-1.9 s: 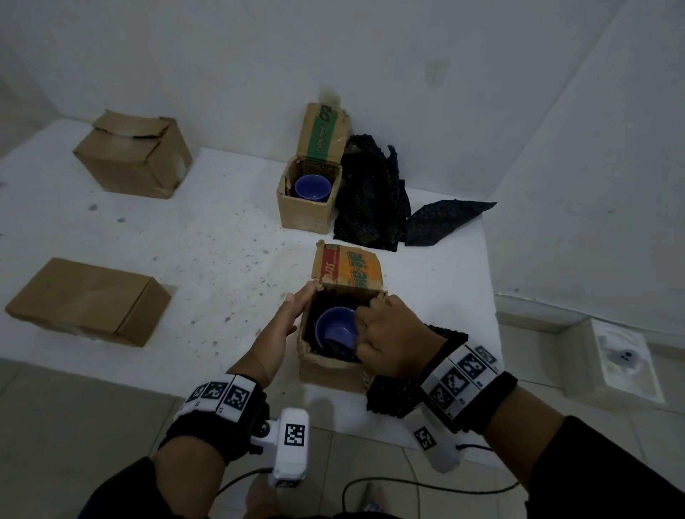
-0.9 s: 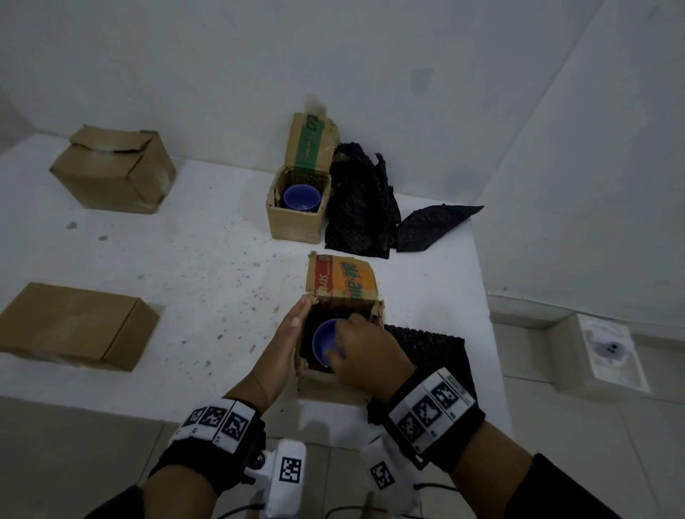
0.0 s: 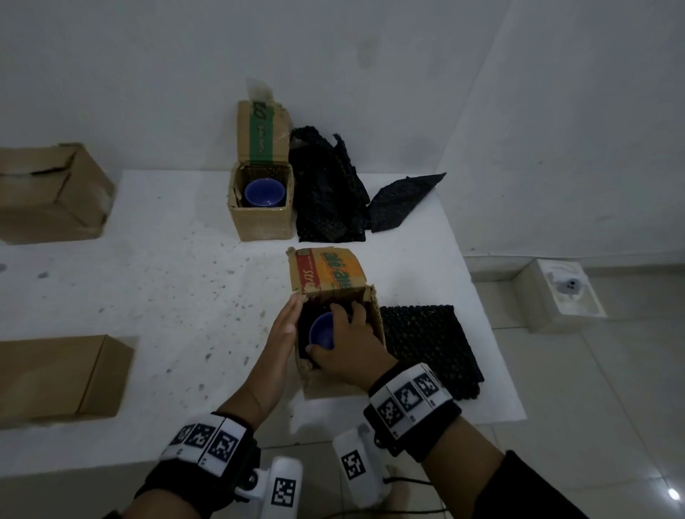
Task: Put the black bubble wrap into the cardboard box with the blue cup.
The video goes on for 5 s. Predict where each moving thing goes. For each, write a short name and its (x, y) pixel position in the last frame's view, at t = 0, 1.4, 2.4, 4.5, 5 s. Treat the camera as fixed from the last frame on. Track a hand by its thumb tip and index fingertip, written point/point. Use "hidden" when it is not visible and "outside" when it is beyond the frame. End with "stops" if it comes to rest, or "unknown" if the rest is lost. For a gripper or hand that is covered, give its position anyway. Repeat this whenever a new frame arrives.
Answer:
square black bubble wrap sheet: (428, 349) (467, 338) (360, 320) (336, 324) (323, 327)
black bubble wrap padding: (312, 351) (332, 355) hidden hidden hidden
left hand: (301, 317)/(303, 294) (438, 355)/(433, 315) (318, 333)/(294, 284) unknown
right hand: (307, 347)/(330, 303) (463, 345)/(467, 334) (381, 318)/(400, 262) (323, 350)/(333, 298) (312, 353)/(337, 302)

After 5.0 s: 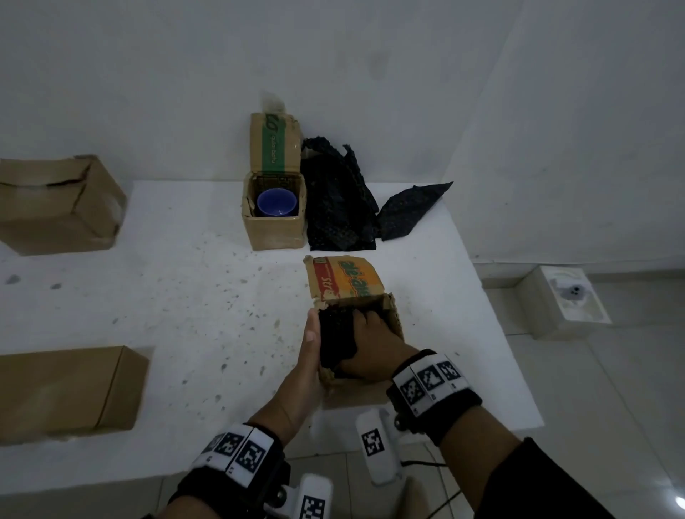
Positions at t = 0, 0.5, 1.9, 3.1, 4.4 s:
small pointed black bubble wrap piece: (409, 209) (409, 209) (409, 209) (409, 209) (435, 204)
right hand: (331, 362)/(353, 310) (335, 342)/(335, 318) (353, 393)/(372, 344) (366, 398)/(367, 329) (419, 220)/(419, 220)

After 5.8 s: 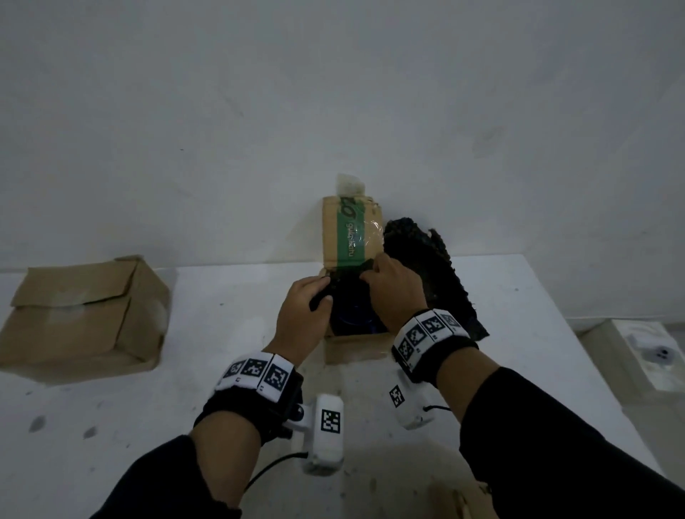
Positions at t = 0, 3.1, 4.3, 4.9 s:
crumpled black bubble wrap piece: (424, 262) (424, 262) (426, 269) (444, 252)
left hand: (326, 296)/(328, 276) (310, 290)/(319, 274) (414, 280)/(439, 239) (429, 266)/(434, 240)
right hand: (374, 293)/(371, 289) (340, 292)/(349, 286) (423, 300)/(450, 283) (476, 276)/(484, 264)

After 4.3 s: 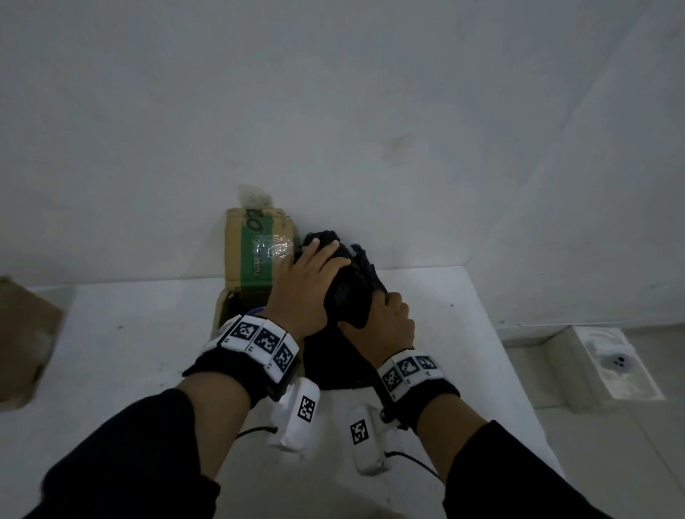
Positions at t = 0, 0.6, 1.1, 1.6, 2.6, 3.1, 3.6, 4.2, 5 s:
crumpled black bubble wrap piece: (347, 287) (360, 270) (327, 257) (248, 299) (222, 340) (236, 349) (249, 349) (238, 346) (240, 331)
left hand: (319, 302)/(348, 256) (333, 287)/(338, 258) (283, 250)/(293, 243) (205, 312)/(221, 292) (209, 323)/(224, 283) (191, 307)/(217, 288) (201, 315)/(219, 292) (204, 314)/(220, 289) (207, 316)/(220, 289)
right hand: (339, 322)/(372, 301) (385, 298)/(389, 286) (342, 265)/(349, 247) (289, 294)/(270, 283) (226, 353)/(249, 361) (221, 368)/(246, 367) (253, 340)/(250, 331) (205, 352)/(252, 349) (233, 356)/(239, 351)

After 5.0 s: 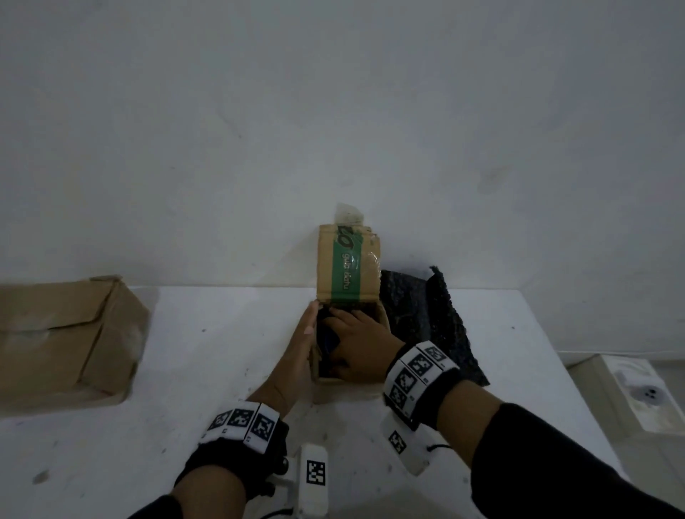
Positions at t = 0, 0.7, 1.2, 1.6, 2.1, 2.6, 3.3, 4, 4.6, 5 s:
black bubble wrap strip: (444, 315) (464, 332) (451, 329) (474, 318) (464, 286) (353, 302) (331, 326) (330, 331) (329, 331) (339, 317)
left hand: (312, 325)/(318, 300) (462, 352)/(465, 323) (445, 346)/(476, 325) (465, 321)/(473, 308) (428, 284)/(450, 279) (342, 316)/(342, 290) (318, 341)/(311, 301) (296, 319)/(315, 301) (298, 321)/(314, 305) (308, 320)/(322, 303)
right hand: (327, 365)/(327, 360) (473, 338)/(463, 327) (449, 357)/(448, 350) (495, 324)/(506, 325) (512, 298)/(493, 289) (380, 319)/(376, 301) (329, 340)/(346, 317) (323, 348)/(329, 345) (325, 352)/(318, 329) (317, 351)/(319, 326)

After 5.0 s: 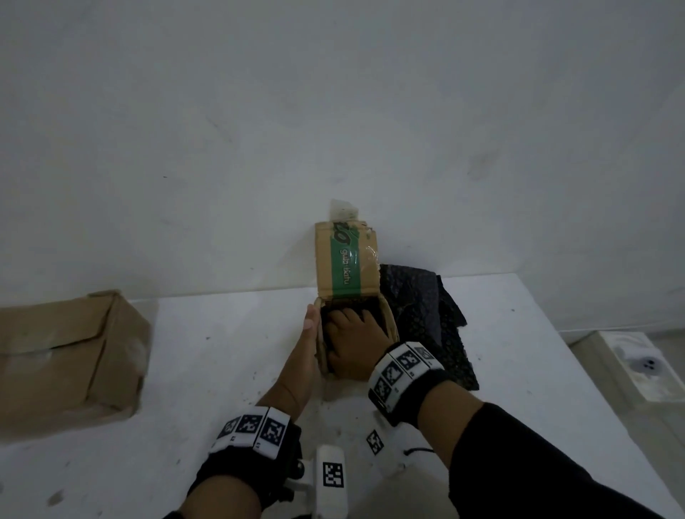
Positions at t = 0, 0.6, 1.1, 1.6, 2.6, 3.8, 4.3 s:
black bubble wrap strip: (342, 312) (337, 325) hidden hidden hidden hidden hidden
folded black bubble wrap piece: (414, 304) (414, 304) (411, 305) (407, 304) (444, 265) (348, 346) (334, 358)
left hand: (314, 317)/(326, 300) (314, 318)/(322, 300) (407, 325)/(398, 285) (420, 344)/(433, 297) (454, 260)/(448, 246) (343, 368)/(356, 329) (340, 351)/(323, 301)
right hand: (324, 348)/(323, 324) (332, 344)/(344, 315) (426, 321)/(420, 296) (429, 342)/(424, 332) (478, 268)/(462, 231) (367, 353)/(366, 361) (342, 364)/(352, 351)

